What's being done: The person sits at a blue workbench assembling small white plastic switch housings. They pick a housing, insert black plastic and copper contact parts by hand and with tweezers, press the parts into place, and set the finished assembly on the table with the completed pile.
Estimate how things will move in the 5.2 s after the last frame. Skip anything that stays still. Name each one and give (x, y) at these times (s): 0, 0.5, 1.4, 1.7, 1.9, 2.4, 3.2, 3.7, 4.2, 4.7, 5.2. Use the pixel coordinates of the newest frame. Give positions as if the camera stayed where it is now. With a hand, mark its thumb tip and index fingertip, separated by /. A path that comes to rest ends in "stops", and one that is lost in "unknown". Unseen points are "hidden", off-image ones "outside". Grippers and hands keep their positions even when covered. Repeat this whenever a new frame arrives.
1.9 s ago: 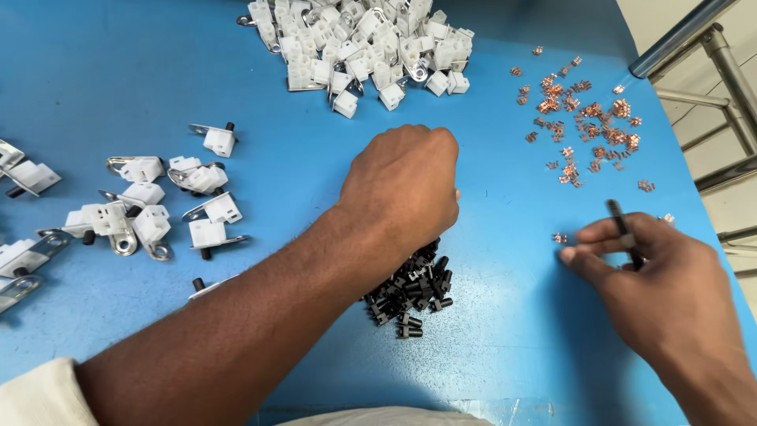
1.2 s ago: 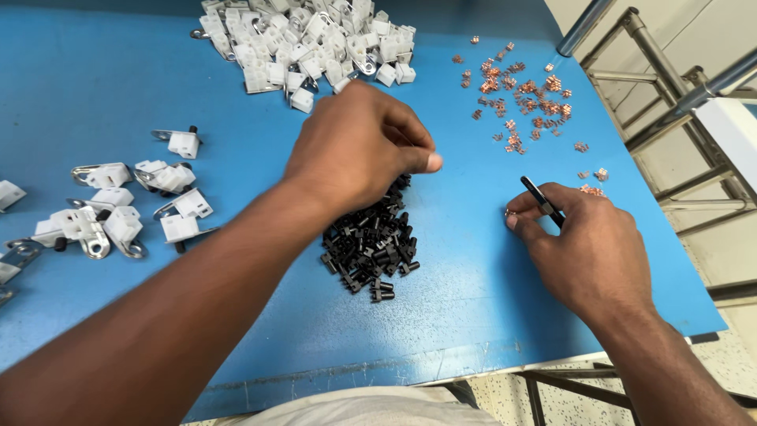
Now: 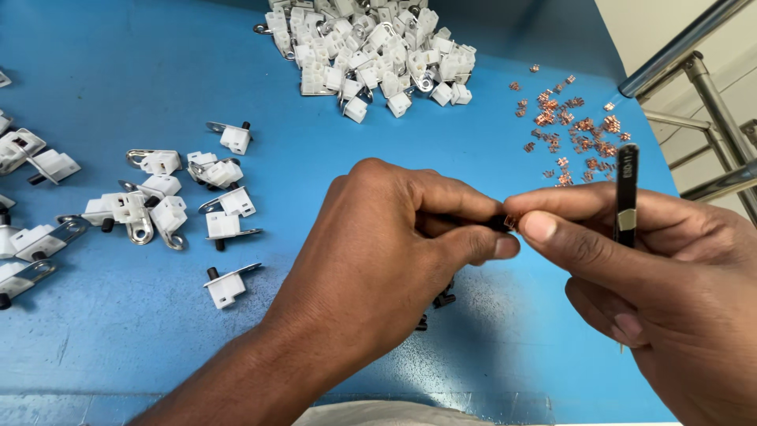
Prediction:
black tweezers: (626, 225) (588, 247) (578, 274) (589, 271) (589, 267) (603, 271) (595, 290) (666, 257) (673, 232) (660, 238) (635, 274)
white switch with black plunger: (234, 138) (234, 138) (237, 129) (215, 127) (199, 125) stops
white plastic switch housing: (355, 109) (355, 109) (355, 109) (355, 109) (355, 109) (357, 109) (351, 119) (462, 224) (503, 231) (497, 223) (495, 234)
black plastic plunger: (497, 221) (488, 255) hidden hidden hidden (544, 265) (539, 252) (534, 239) (520, 210) hidden hidden
small copper contact: (511, 221) (494, 253) hidden hidden hidden hidden hidden hidden hidden (541, 203) hidden
left hand: (498, 244)/(503, 230) (502, 280)/(487, 227) (250, 153)/(230, 125) (326, 146)/(323, 116) (446, 190)/(441, 176) (350, 123)/(362, 93) (359, 144)/(363, 118) (483, 266)/(444, 216) (539, 239)/(488, 234) (532, 229)/(490, 227) (524, 261)/(484, 245)
right hand: (554, 230)/(541, 223) (532, 261)/(525, 239) (536, 278)/(549, 269) (542, 278)/(557, 273) (551, 276)/(563, 271) (555, 278)/(564, 276) (555, 297)/(563, 294) (573, 257)/(561, 234) (556, 223)/(566, 206) (535, 221)/(555, 194) (629, 198)/(588, 204)

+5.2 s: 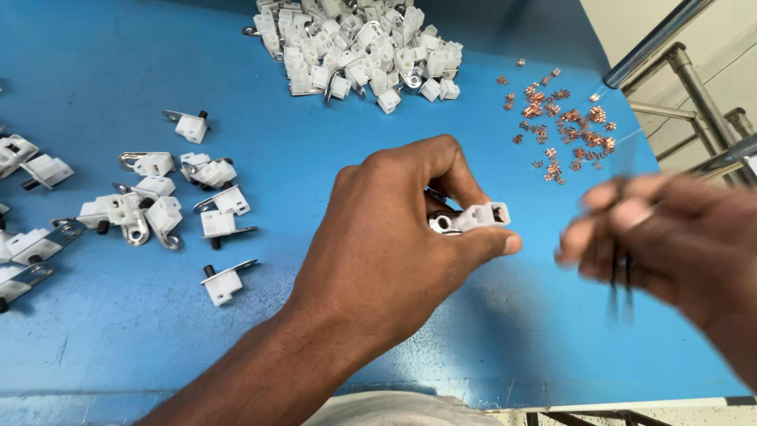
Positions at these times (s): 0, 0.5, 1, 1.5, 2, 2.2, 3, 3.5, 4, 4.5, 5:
black tweezers: (621, 254) (627, 171) (585, 146) (587, 166) (606, 193) (581, 198) (536, 181) (554, 180) (593, 173) (622, 174) (609, 185)
white plastic switch housing: (481, 217) (502, 217) (299, 151) (246, 136) stops
black plastic plunger: hidden hidden hidden hidden hidden hidden hidden (485, 188) (522, 241) (528, 262) (506, 276)
small copper contact: hidden hidden hidden hidden (504, 183) (504, 183) (524, 200) (668, 258) stops
left hand: (512, 244)/(472, 230) (546, 254)/(487, 238) (312, 169)/(316, 146) (396, 191)/(393, 176) (432, 207)/(435, 200) (458, 194)/(447, 194) (437, 202)/(429, 192) (489, 206)/(475, 192) (539, 251)/(519, 236) (548, 279)/(522, 265) (530, 287)/(505, 275)
right hand: (611, 181)/(573, 189) (689, 94)/(637, 125) (575, 167)/(567, 167) (560, 198)/(562, 185) (559, 214)/(562, 203) (538, 217)/(546, 214) (508, 197)/(513, 189) (528, 196)/(525, 186) (566, 194)/(547, 186) (568, 206)/(564, 190) (567, 222)/(565, 200)

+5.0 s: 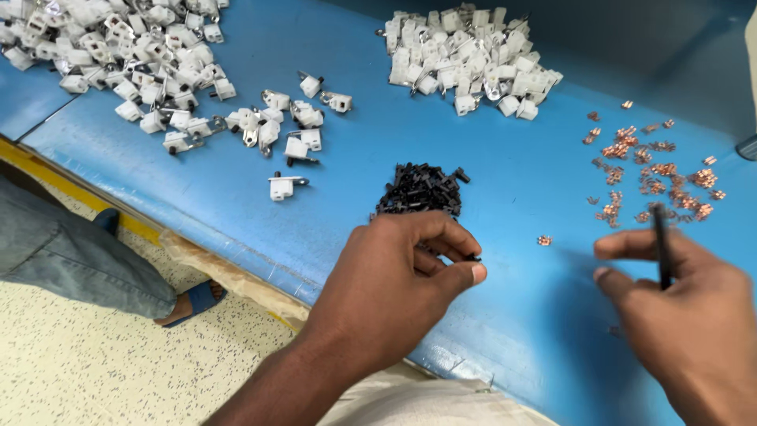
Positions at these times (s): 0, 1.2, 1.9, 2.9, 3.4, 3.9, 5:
black tweezers: (662, 248) (616, 259) (631, 247) (597, 211) (547, 227) (603, 325) (612, 336)
black plastic plunger: (472, 258) (403, 197) (392, 173) (479, 193) (466, 207) (526, 309) (554, 315)
small copper contact: hidden (475, 186) (495, 189) (341, 120) hidden hidden (509, 244)
small copper contact: (544, 240) (519, 241) (516, 249) stops
left hand: (484, 271)/(475, 262) (398, 211)/(407, 209) (378, 183)/(394, 181) (451, 201)/(458, 156) (434, 203)/(450, 168) (464, 280)/(485, 249) (491, 129)/(470, 122)
right hand: (598, 271)/(609, 252) (552, 281)/(576, 283) (588, 252)/(599, 257) (547, 197)/(521, 209) (509, 211)/(495, 225) (532, 317)/(545, 314) (560, 316)/(580, 322)

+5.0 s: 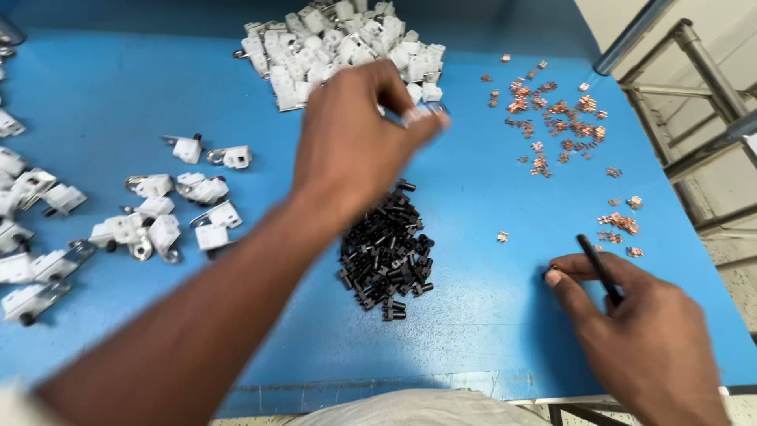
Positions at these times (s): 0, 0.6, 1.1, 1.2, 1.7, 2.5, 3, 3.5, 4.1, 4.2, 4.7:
black tweezers: (601, 271) (614, 190) (582, 234) (595, 238) (566, 150) (543, 223) (538, 225) (618, 170) (605, 190) (606, 188) (560, 228)
white plastic switch housing: (419, 116) (440, 232) (427, 218) (427, 219) (443, 241) (292, 212) (241, 202) stops
black plastic plunger: (546, 273) (495, 196) hidden hidden hidden hidden hidden hidden hidden hidden hidden
black plastic plunger: hidden hidden hidden hidden hidden hidden hidden (471, 178) (477, 190) (480, 187) (497, 239)
small copper contact: (503, 237) (503, 237) (503, 237) (503, 237) (504, 233) (505, 229) (503, 230) (495, 168) (487, 184) (486, 181) (500, 211)
left hand: (428, 128)/(402, 126) (498, 223)/(473, 213) (487, 223)/(461, 209) (490, 222)/(461, 209) (530, 242)/(494, 228) (316, 193)/(302, 164) (425, 172)/(425, 154) (456, 156)/(464, 190) (461, 167)/(467, 217) (463, 163)/(469, 212) (334, 176)/(327, 163)
right hand: (555, 274)/(567, 268) (520, 197)/(517, 192) (556, 204)/(539, 208) (581, 204)/(556, 215) (618, 94)/(558, 106) (512, 246)/(523, 236) (506, 244)/(515, 236) (515, 186)/(507, 166) (505, 202)/(499, 182) (497, 200)/(497, 184) (505, 248)/(520, 246)

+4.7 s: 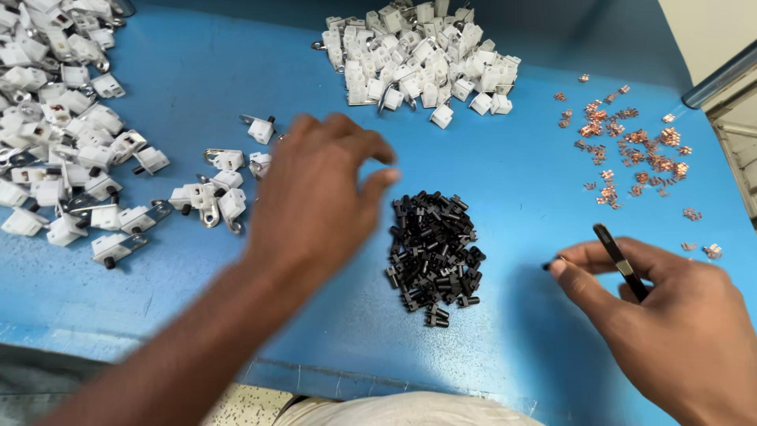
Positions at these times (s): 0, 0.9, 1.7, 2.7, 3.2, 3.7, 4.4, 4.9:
black tweezers: (622, 265) (632, 287) (697, 200) (673, 158) (626, 212) (723, 310) (657, 328) (650, 297)
white plastic switch housing: (441, 116) (471, 108) (519, 213) (542, 213) (536, 243) (307, 196) (322, 209) (322, 209)
black plastic plunger: (549, 265) (558, 279) (540, 197) hidden hidden hidden hidden hidden
small copper contact: (563, 237) (567, 274) hidden hidden hidden hidden hidden hidden
small copper contact: hidden hidden hidden hidden hidden (649, 313) (601, 313) (565, 291)
left hand: (396, 176)/(390, 162) (473, 126)/(470, 103) (547, 239)/(531, 204) (585, 256)/(549, 212) (568, 283)/(539, 231) (320, 221)/(312, 177) (494, 275)/(470, 263) (552, 291)/(523, 315)
right hand: (557, 276)/(572, 277) (568, 292)/(581, 294) (565, 209)/(568, 196) outside/(675, 108) (704, 198)/(613, 195) (671, 322)/(683, 318) (612, 324)/(618, 307) (581, 302)/(584, 296)

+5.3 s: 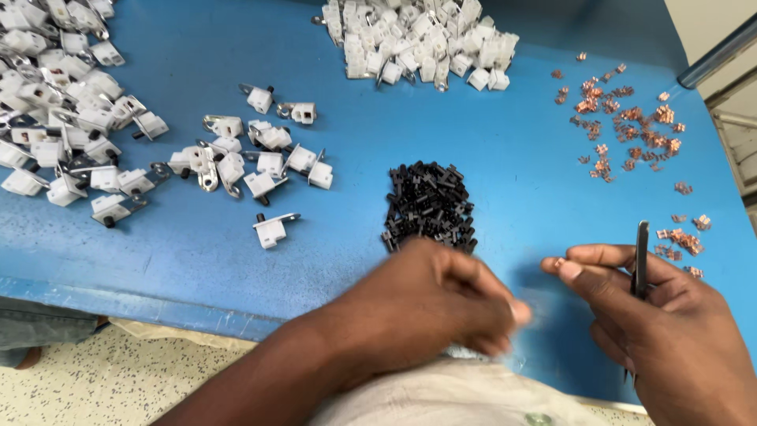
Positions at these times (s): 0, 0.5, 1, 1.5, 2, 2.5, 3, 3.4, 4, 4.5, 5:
black tweezers: (639, 284) (660, 277) (658, 251) (710, 272) (725, 249) (683, 224) (669, 232) (607, 245) (623, 251) (676, 197) (637, 193)
white plastic switch housing: (390, 72) (390, 72) (390, 72) (390, 72) (390, 72) (390, 72) (390, 72) (392, 70) (401, 78) (496, 174) (514, 193)
black plastic plunger: (486, 358) (486, 358) (486, 358) (519, 300) (558, 230) (547, 225) (552, 234) (555, 239) (555, 246) (559, 196) (530, 184)
small copper contact: (558, 264) (576, 268) (593, 263) (611, 258) (590, 230) (553, 222) hidden hidden hidden hidden hidden
left hand: (522, 315)/(507, 326) (462, 328)/(468, 312) (482, 275)/(493, 269) (532, 318)/(525, 294) (544, 221)/(543, 234) (529, 219)/(526, 229) (534, 233)/(509, 238) (385, 93)/(374, 66) (398, 97)/(400, 71) (515, 206)/(504, 184) (544, 235)/(519, 205)
right hand: (579, 272)/(572, 270) (593, 274)/(589, 276) (589, 253)/(600, 237) (626, 263)/(634, 252) (596, 244)/(622, 214) (568, 242)/(578, 204) (582, 251)/(578, 241) (566, 256)/(575, 245) (568, 266)/(580, 262) (575, 213)/(576, 201) (562, 212)/(558, 178)

